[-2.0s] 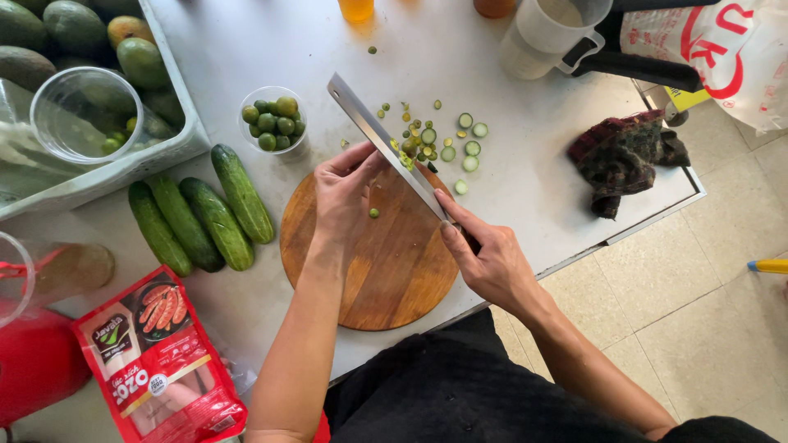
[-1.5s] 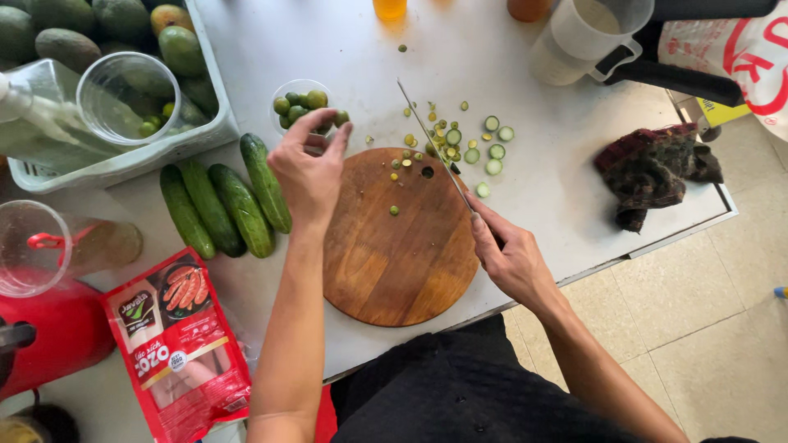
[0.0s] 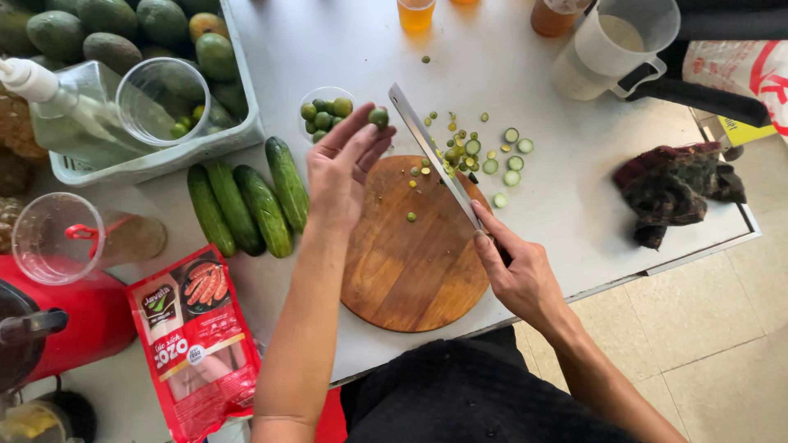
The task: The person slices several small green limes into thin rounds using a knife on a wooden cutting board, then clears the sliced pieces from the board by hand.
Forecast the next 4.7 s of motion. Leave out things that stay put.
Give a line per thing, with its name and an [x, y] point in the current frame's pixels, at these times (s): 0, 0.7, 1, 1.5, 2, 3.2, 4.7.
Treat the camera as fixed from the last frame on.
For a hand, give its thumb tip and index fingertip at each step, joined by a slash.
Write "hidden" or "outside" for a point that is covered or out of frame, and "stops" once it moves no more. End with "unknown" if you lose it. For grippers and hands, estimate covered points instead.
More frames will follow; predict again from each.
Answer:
small green lime: [378, 117] hidden hidden hidden [317, 96] [325, 93] [325, 93]
left hand: [370, 131]/[369, 106] [400, 149]/[403, 139] [400, 149]/[404, 138] [412, 156]/[415, 143] [323, 98]/[311, 82] [186, 51]/[170, 34] [405, 148]/[410, 136]

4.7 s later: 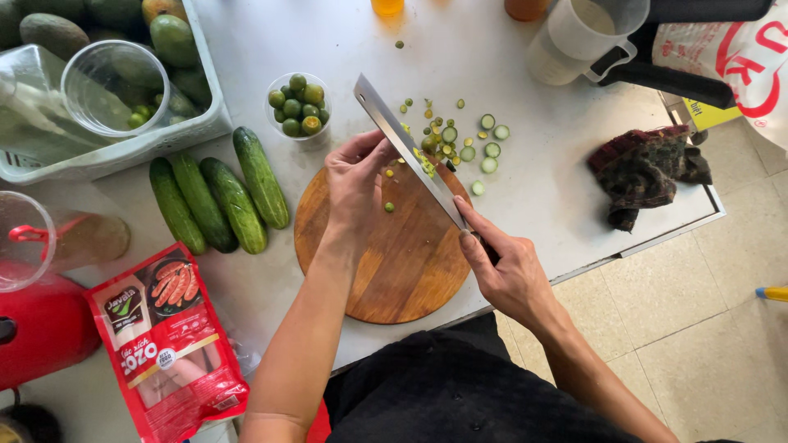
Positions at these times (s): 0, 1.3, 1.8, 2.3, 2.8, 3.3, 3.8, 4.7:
large steel knife with black handle: [425, 171] [446, 159] [436, 167] [435, 171] [438, 167] [435, 173] [438, 174] [445, 160]
small yellow-green lime: hidden hidden hidden [141, 24] hidden hidden hidden [280, 120]
left hand: [387, 140]/[392, 128] [140, 75]/[139, 67] [168, 96]/[164, 84] [166, 39]/[137, 10] [399, 133]/[399, 110] [395, 135]/[395, 118] [396, 135]/[396, 115] [294, 119]/[267, 102]
right hand: [461, 237]/[460, 196] [473, 222]/[465, 193] [466, 227]/[459, 200] [465, 228]/[458, 199] [473, 236]/[477, 196] [472, 237]/[472, 196] [472, 239]/[473, 199] [475, 226]/[466, 198]

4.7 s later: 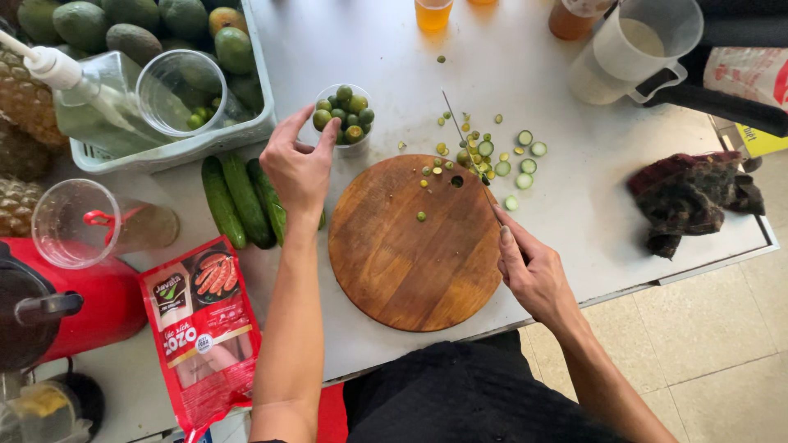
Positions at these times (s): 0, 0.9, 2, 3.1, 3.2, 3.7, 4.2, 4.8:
large steel knife with black handle: [475, 167] [464, 182] [462, 183] [450, 175] [449, 178] [479, 172] [472, 176] [469, 176]
small dark green lime: hidden hidden [412, 140] hidden hidden [345, 94] [327, 86] [327, 86]
left hand: [334, 120]/[310, 103] [198, 99]/[188, 88] [408, 145]/[410, 128] [426, 160]/[430, 148] [423, 155]/[428, 144] [352, 100]/[338, 92] [322, 76]/[324, 66] [201, 81]/[189, 76]
right hand: [501, 233]/[494, 206] [490, 240]/[484, 214] [488, 242]/[484, 208] [488, 244]/[485, 204] [488, 248]/[485, 208] [502, 231]/[497, 204] [497, 233]/[490, 207] [496, 233]/[489, 205]

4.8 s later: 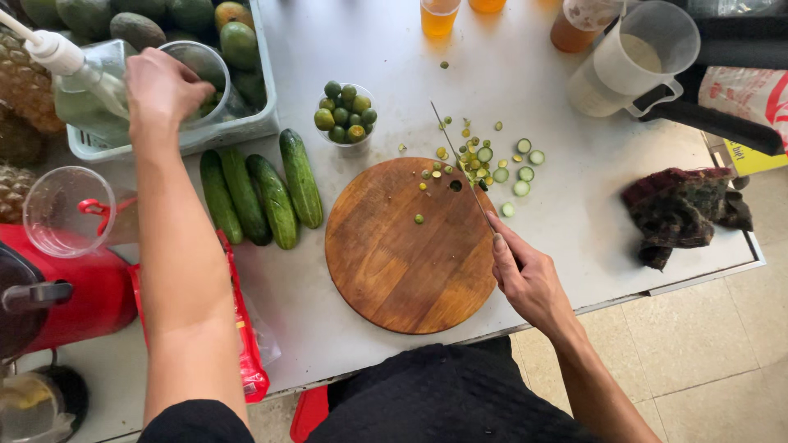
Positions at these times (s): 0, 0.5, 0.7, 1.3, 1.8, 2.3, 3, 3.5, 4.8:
large steel knife with black handle: [470, 183] [468, 191] [465, 191] [471, 178] [454, 190] [452, 181] [483, 180] [481, 178] [459, 176]
small green lime: hidden hidden hidden [426, 132] hidden hidden [362, 108] [354, 104] [354, 104]
left hand: [205, 78]/[193, 72] [194, 87]/[187, 78] [201, 78]/[192, 70] [412, 142]/[416, 118] [418, 151]/[422, 134] [428, 159]/[432, 146] [370, 122]/[358, 105] [214, 51]/[216, 50] [415, 143]/[420, 126]
right hand: [496, 241]/[489, 213] [490, 245]/[487, 216] [489, 247]/[485, 216] [496, 250]/[495, 212] [489, 258]/[493, 218] [489, 248]/[490, 209] [504, 241]/[502, 212] [503, 239]/[499, 209] [486, 244]/[492, 207]

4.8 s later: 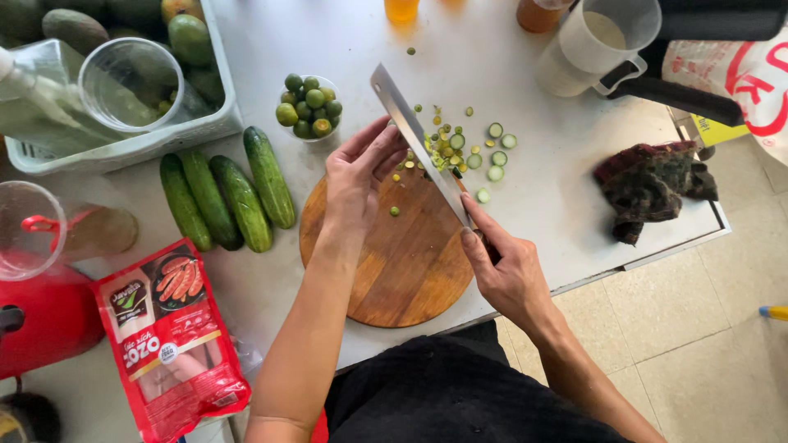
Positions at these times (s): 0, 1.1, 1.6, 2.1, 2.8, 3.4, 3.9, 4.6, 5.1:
large steel knife with black handle: [432, 166] [425, 173] [449, 167] [449, 164] [442, 167] [428, 171] [427, 176] [425, 174] [460, 159]
left hand: [385, 135]/[390, 117] [397, 146]/[400, 131] [303, 88]/[285, 83] [125, 64]/[127, 53] [167, 44]/[163, 28] [386, 136]/[388, 117] [382, 137]/[385, 128] [391, 140]/[393, 133] [387, 156]/[390, 135]
right hand: [463, 234]/[467, 195] [464, 237]/[462, 199] [478, 226]/[472, 199] [477, 225]/[469, 198] [472, 226]/[466, 197] [465, 241]/[466, 198] [465, 245]/[462, 204] [465, 243]/[462, 199] [484, 218]/[477, 191]

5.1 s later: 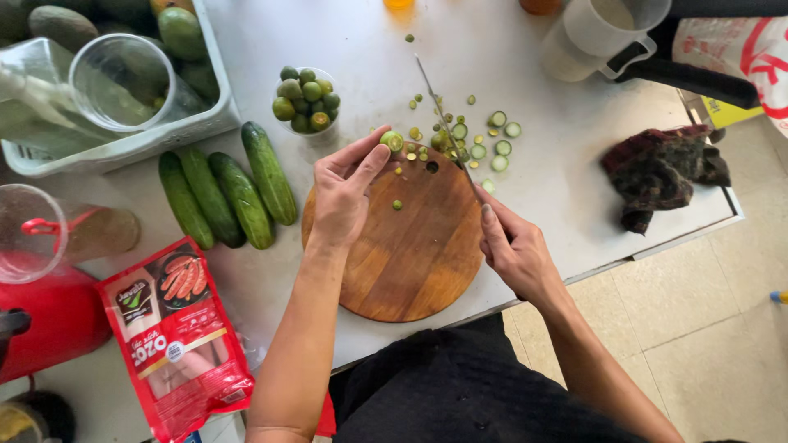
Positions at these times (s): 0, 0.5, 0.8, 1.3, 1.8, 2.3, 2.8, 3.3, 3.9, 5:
large steel knife with black handle: [458, 154] [455, 159] [454, 154] [444, 157] [441, 168] [432, 165] [410, 177] [411, 168] [442, 164] [438, 169]
small green lime: [392, 141] [306, 105] stops
small green lime: hidden hidden hidden hidden hidden [345, 114] hidden hidden [331, 119] [304, 126]
left hand: [384, 152]/[387, 130] [313, 113]/[303, 98] [219, 79]/[209, 72] [167, 93]/[150, 84] [163, 95]/[134, 84] [342, 126]/[338, 100] [370, 142]/[372, 124] [380, 150]/[385, 134] [340, 130]/[324, 119] [315, 137]/[300, 131]
right hand: [484, 213]/[476, 186] [479, 219]/[470, 194] [482, 216]/[471, 190] [470, 218]/[460, 192] [468, 223]/[460, 195] [462, 228]/[458, 193] [452, 241]/[449, 200] [452, 234]/[448, 193] [470, 222]/[464, 192] [465, 224]/[459, 197]

